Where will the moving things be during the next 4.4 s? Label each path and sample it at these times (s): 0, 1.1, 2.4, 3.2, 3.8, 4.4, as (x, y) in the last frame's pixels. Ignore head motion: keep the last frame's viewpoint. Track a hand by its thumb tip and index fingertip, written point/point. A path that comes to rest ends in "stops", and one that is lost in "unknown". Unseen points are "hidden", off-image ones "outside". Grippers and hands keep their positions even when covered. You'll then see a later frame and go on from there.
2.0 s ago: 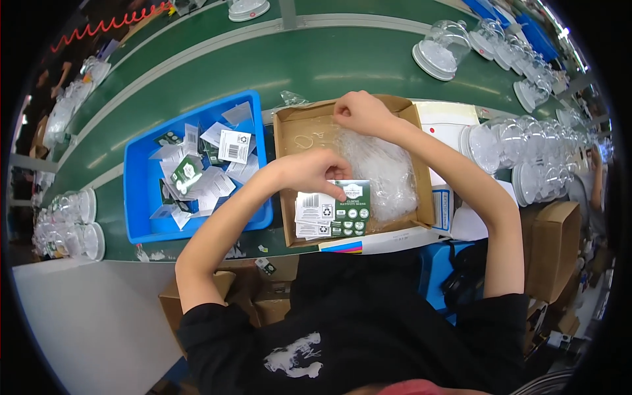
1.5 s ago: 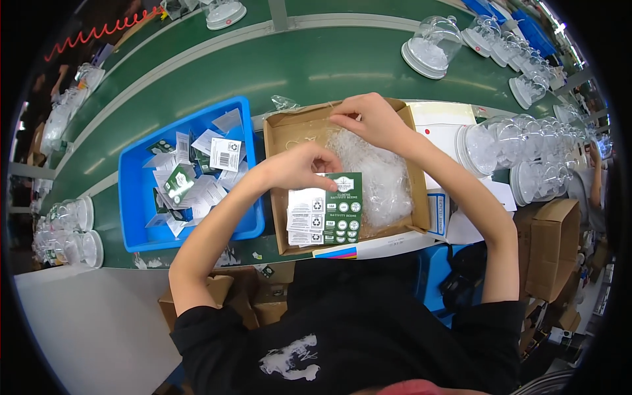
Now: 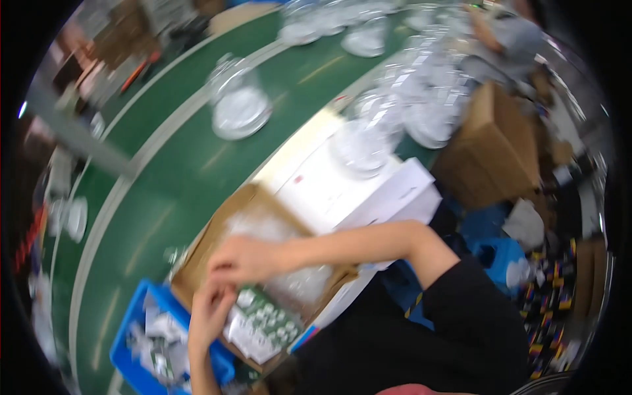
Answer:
green and white folded hang tag: (243, 297) hidden (196, 280) (215, 294) (220, 296) (222, 290)
thin clear plastic tag loop: hidden hidden hidden (207, 256) (211, 270) (211, 271)
left hand: (234, 295)/(233, 291) (191, 290)/(193, 283) (179, 282)/(176, 269) (204, 275)/(207, 265) (210, 278)/(212, 271) (209, 278)/(200, 260)
right hand: (218, 280)/(218, 276) (211, 278)/(211, 276) (204, 264)/(203, 259) (213, 240)/(210, 243) (218, 270)/(216, 267) (219, 268)/(217, 268)

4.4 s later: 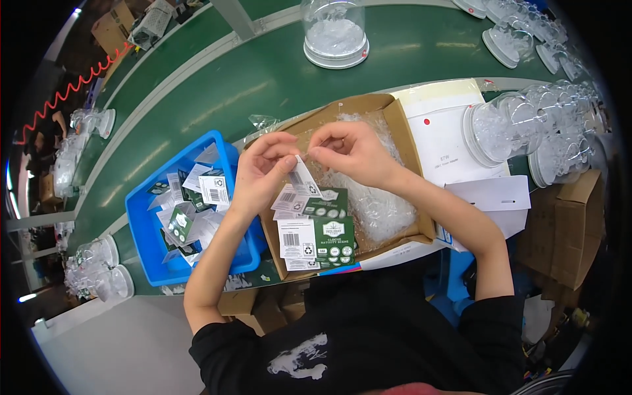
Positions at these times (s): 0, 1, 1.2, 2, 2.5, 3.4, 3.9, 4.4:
green and white folded hang tag: (303, 178) (305, 181) (318, 177) (323, 167) (312, 170) (316, 180) (304, 199) (302, 199)
left hand: (294, 160)/(294, 138) (298, 163)/(294, 153) (299, 164)/(297, 155) (297, 161)/(294, 159) (292, 164)/(286, 167) (300, 164)/(287, 149) (291, 167)/(281, 153) (291, 171)/(272, 167)
right hand: (315, 154)/(312, 154) (311, 158)/(306, 159) (312, 155)/(306, 156) (328, 123)/(316, 122) (310, 161)/(304, 163) (315, 158)/(309, 155) (310, 166)/(309, 160) (308, 175)/(309, 166)

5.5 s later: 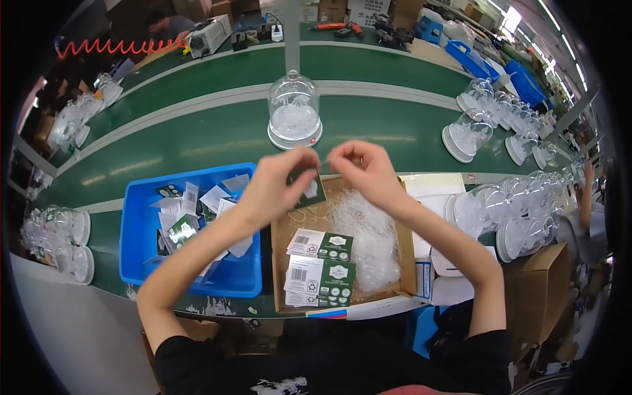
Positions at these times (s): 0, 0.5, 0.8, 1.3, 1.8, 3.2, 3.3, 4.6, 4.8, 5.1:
green and white folded hang tag: (308, 188) (280, 95) (269, 86) (255, 100) hidden (208, 63) (207, 63) (203, 50) stops
clear dome ornament with white base: (294, 114) (294, 114) (294, 114) (294, 114) (281, 125) (229, 64) (229, 55) (215, 62) stops
thin clear plastic tag loop: (324, 162) (299, 73) (294, 77) (288, 82) hidden hidden hidden hidden hidden hidden
left hand: (311, 175)/(312, 157) (290, 76)/(290, 71) (278, 76)/(279, 72) (278, 85)/(278, 80) (284, 85)/(284, 84) (221, 40)/(215, 37) (218, 43)/(210, 39) (290, 148)/(295, 131) (321, 216)/(326, 205) (333, 233)/(327, 222)
right hand: (333, 159)/(331, 158) (306, 73)/(307, 76) (297, 77)/(296, 81) (297, 81)/(300, 84) (293, 79)/(294, 88) (352, 160)/(352, 125) (348, 163)/(348, 126) (337, 160)/(343, 130) (331, 152)/(333, 135) (362, 212)/(357, 193)

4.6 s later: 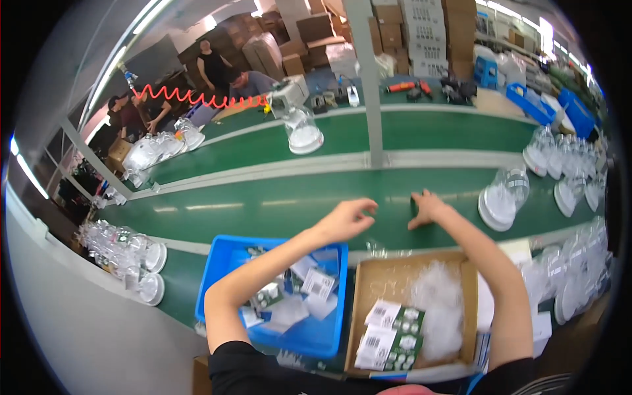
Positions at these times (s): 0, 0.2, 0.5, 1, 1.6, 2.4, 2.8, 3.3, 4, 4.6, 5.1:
green and white folded hang tag: (394, 318) (394, 318) (394, 318) (392, 322) (387, 325) (389, 310) (392, 301) (395, 294) (380, 291) (382, 300) (387, 300)
green and white flat hang tag: hidden hidden hidden hidden (389, 331) (394, 319) stops
left hand: (368, 221)/(372, 205) (394, 286)/(399, 276) (403, 300)/(398, 290) (391, 335)/(397, 314) (383, 323)/(396, 303) (386, 300)/(391, 291) (389, 284)/(394, 270) (394, 295)/(399, 272) (385, 276)/(389, 270) (390, 288)/(388, 285) (394, 289)/(395, 285)
right hand: (409, 227)/(414, 197) (405, 223)/(406, 205) (430, 281)/(427, 263) (435, 275)/(439, 273) (420, 271)/(412, 263) (417, 271)/(409, 269) (411, 288)/(407, 286) (416, 283)/(412, 284) (413, 279)/(411, 282) (410, 285)/(409, 283) (407, 293)/(405, 290)

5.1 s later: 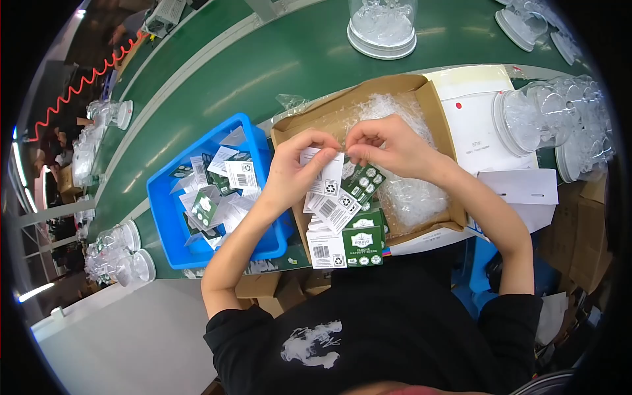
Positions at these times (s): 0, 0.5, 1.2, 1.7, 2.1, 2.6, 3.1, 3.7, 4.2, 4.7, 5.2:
green and white folded hang tag: (324, 172) (321, 169) (329, 172) (332, 176) (329, 175) (343, 127) (343, 166) (369, 163) (368, 177) (356, 181) (350, 178)
thin clear plastic tag loop: (345, 152) (344, 151) (347, 151) (348, 154) (345, 153) (334, 144) (341, 144) (353, 142) (349, 149) (344, 153) (341, 147)
left hand: (333, 153)/(334, 146) (331, 151)/(331, 140) (333, 150)/(333, 146) (345, 169)/(339, 158) (336, 155)/(335, 149) (326, 144)/(320, 138) (333, 153)/(328, 147) (337, 158)/(337, 150) (336, 165)/(340, 157) (334, 157)/(335, 143) (335, 153)/(325, 133)
right hand: (353, 153)/(350, 150) (353, 158)/(350, 155) (352, 157)/(349, 153) (354, 155)/(349, 147) (355, 155)/(349, 155) (353, 155)/(344, 151) (353, 153)/(350, 147) (367, 117)/(354, 117) (353, 151)/(350, 145) (351, 150)/(345, 144) (351, 149)/(344, 145)

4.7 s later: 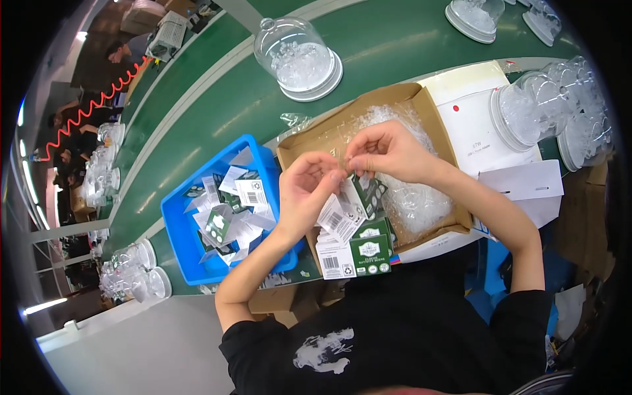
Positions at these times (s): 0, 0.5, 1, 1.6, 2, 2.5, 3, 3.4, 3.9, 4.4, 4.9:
green and white folded hang tag: (359, 195) (353, 192) (351, 196) (354, 198) (351, 200) (337, 214) (340, 209) (318, 192) (268, 152) (221, 122) (216, 116)
left hand: (337, 173)/(337, 159) (338, 169)/(327, 150) (339, 173)/(328, 152) (343, 174)/(333, 155) (340, 174)/(330, 154) (328, 177)/(313, 158) (335, 164)/(323, 148) (307, 158)/(293, 140) (263, 129)/(250, 105) (205, 108)/(203, 98) (199, 110)/(207, 92)
right hand: (352, 165)/(346, 159) (352, 164)/(345, 161) (355, 169)/(349, 168) (354, 170)/(349, 169) (353, 169)/(349, 167) (342, 179)/(337, 173) (347, 175)/(344, 168) (319, 168)/(318, 161) (245, 109)/(250, 104) (208, 76)/(212, 83) (201, 78)/(204, 83)

